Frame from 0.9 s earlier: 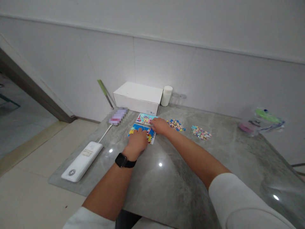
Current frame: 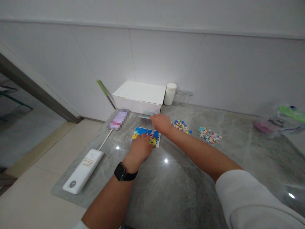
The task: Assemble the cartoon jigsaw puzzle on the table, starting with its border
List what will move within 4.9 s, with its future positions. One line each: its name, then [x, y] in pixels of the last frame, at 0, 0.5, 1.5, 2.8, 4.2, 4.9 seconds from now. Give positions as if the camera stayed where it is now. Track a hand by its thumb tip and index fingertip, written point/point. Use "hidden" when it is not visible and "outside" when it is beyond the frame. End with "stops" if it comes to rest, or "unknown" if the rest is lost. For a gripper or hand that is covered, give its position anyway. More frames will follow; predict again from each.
dark blue cartoon picture card: [146, 137] [148, 121] stops
pastel cartoon picture card: [148, 116] [161, 122] [144, 136] stops
pile of pastel jigsaw pieces: [210, 135] [210, 135] [210, 135] [210, 135] [215, 136] [243, 171]
left hand: [152, 144]/[150, 139] [149, 128]/[151, 123] [142, 136]/[143, 132] [150, 134]/[149, 128] unknown
right hand: [153, 121]/[151, 120] [176, 122]/[170, 119] [190, 167]/[183, 163] [202, 166]/[196, 164] [210, 142]/[209, 131] [228, 170]/[226, 159]

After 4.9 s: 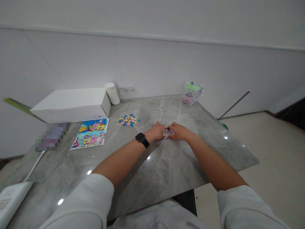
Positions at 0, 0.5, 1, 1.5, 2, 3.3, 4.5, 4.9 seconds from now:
pile of pastel jigsaw pieces: [167, 132] [159, 136] stops
small whitish jigsaw piece: hidden hidden hidden hidden [156, 137] [132, 144] stops
left hand: [164, 137]/[165, 132] [130, 141]/[134, 135] [123, 143]/[127, 138] [125, 142]/[128, 139] [126, 143]/[130, 141] [132, 145]/[132, 148] [125, 143]/[127, 142] [128, 146]/[131, 146]
right hand: [169, 137]/[167, 130] [165, 130]/[162, 128] [162, 134]/[161, 133] [162, 130]/[161, 130] [157, 138]/[155, 139] [132, 143]/[135, 144] [133, 146]/[133, 142] [134, 146]/[134, 143]

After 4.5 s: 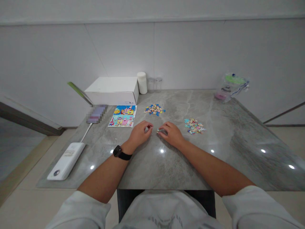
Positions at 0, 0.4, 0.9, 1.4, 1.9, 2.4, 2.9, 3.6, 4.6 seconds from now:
small blue-purple jigsaw piece: hidden hidden hidden [188, 130] [172, 125] [156, 127] [156, 126] [156, 129] [147, 131]
left hand: [152, 129]/[154, 128] [154, 133]/[157, 133] [156, 133]/[158, 132] [155, 131]/[158, 130] [156, 131]/[158, 129] [156, 128]/[154, 130] [154, 126]/[153, 129] [156, 132]/[156, 127] [146, 132]/[147, 131]
right hand: [158, 133]/[158, 130] [159, 134]/[159, 131] [185, 117]/[183, 116] [190, 131]/[188, 131] [172, 125]/[172, 124] [158, 128]/[157, 127] [158, 130]/[156, 126] [157, 130]/[156, 128] [159, 133]/[157, 134]

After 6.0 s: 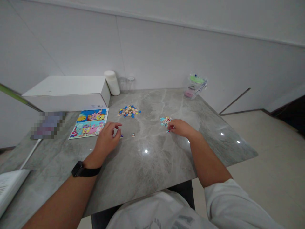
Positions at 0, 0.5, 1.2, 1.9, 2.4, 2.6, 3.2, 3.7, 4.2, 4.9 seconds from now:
small pink jigsaw piece: [168, 131] [161, 130] stops
left hand: [119, 130]/[122, 125] [115, 128]/[118, 122] [115, 128]/[118, 122] [118, 129]/[121, 124] [152, 133]/[155, 129] [166, 129]/[168, 126] [160, 120]/[162, 118] [158, 117]/[158, 117] [159, 117]/[159, 116] [162, 113]/[162, 113]
right hand: [172, 130]/[168, 130] [162, 130]/[163, 129] [171, 126]/[169, 125] [167, 128]/[166, 128] [175, 123]/[174, 122] [175, 123]/[174, 122] [179, 119]/[177, 118] [175, 121]/[174, 120] [176, 119]/[175, 118] [175, 117]/[174, 117]

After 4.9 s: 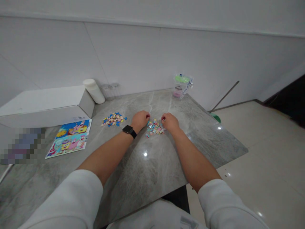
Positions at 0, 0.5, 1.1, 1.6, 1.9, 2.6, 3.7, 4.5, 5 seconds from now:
left hand: [149, 117]/[149, 118] [152, 119]/[152, 118] [155, 119]/[155, 120] [153, 117]/[153, 117] [152, 118]/[152, 118] [153, 119]/[154, 118] [151, 118]/[153, 118] [149, 140]/[152, 134] [152, 145]/[155, 139]
right hand: [163, 120]/[162, 120] [161, 121]/[157, 119] [164, 118]/[161, 117] [163, 118]/[161, 117] [159, 122]/[155, 121] [159, 121]/[155, 122] [161, 120]/[159, 120] [163, 131]/[158, 129] [159, 126]/[156, 124]

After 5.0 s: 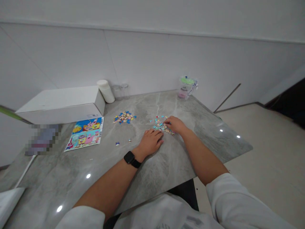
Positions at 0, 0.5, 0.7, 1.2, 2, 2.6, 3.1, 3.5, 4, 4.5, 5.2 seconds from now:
left hand: [163, 141]/[164, 135] [157, 131]/[158, 129] [157, 125]/[155, 125] [157, 124]/[156, 125] [157, 125]/[157, 122] [154, 124]/[153, 125] [157, 120]/[157, 120] [158, 121]/[158, 121] [169, 132]/[169, 131] [167, 131]/[167, 131] [167, 134]/[167, 134]
right hand: [166, 124]/[164, 123] [167, 124]/[166, 123] [167, 120]/[166, 120] [168, 120]/[167, 120] [162, 124]/[159, 123] [160, 125]/[158, 124] [169, 123]/[167, 123] [170, 132]/[168, 131] [175, 129]/[173, 130] [175, 127]/[173, 129] [179, 126]/[175, 125]

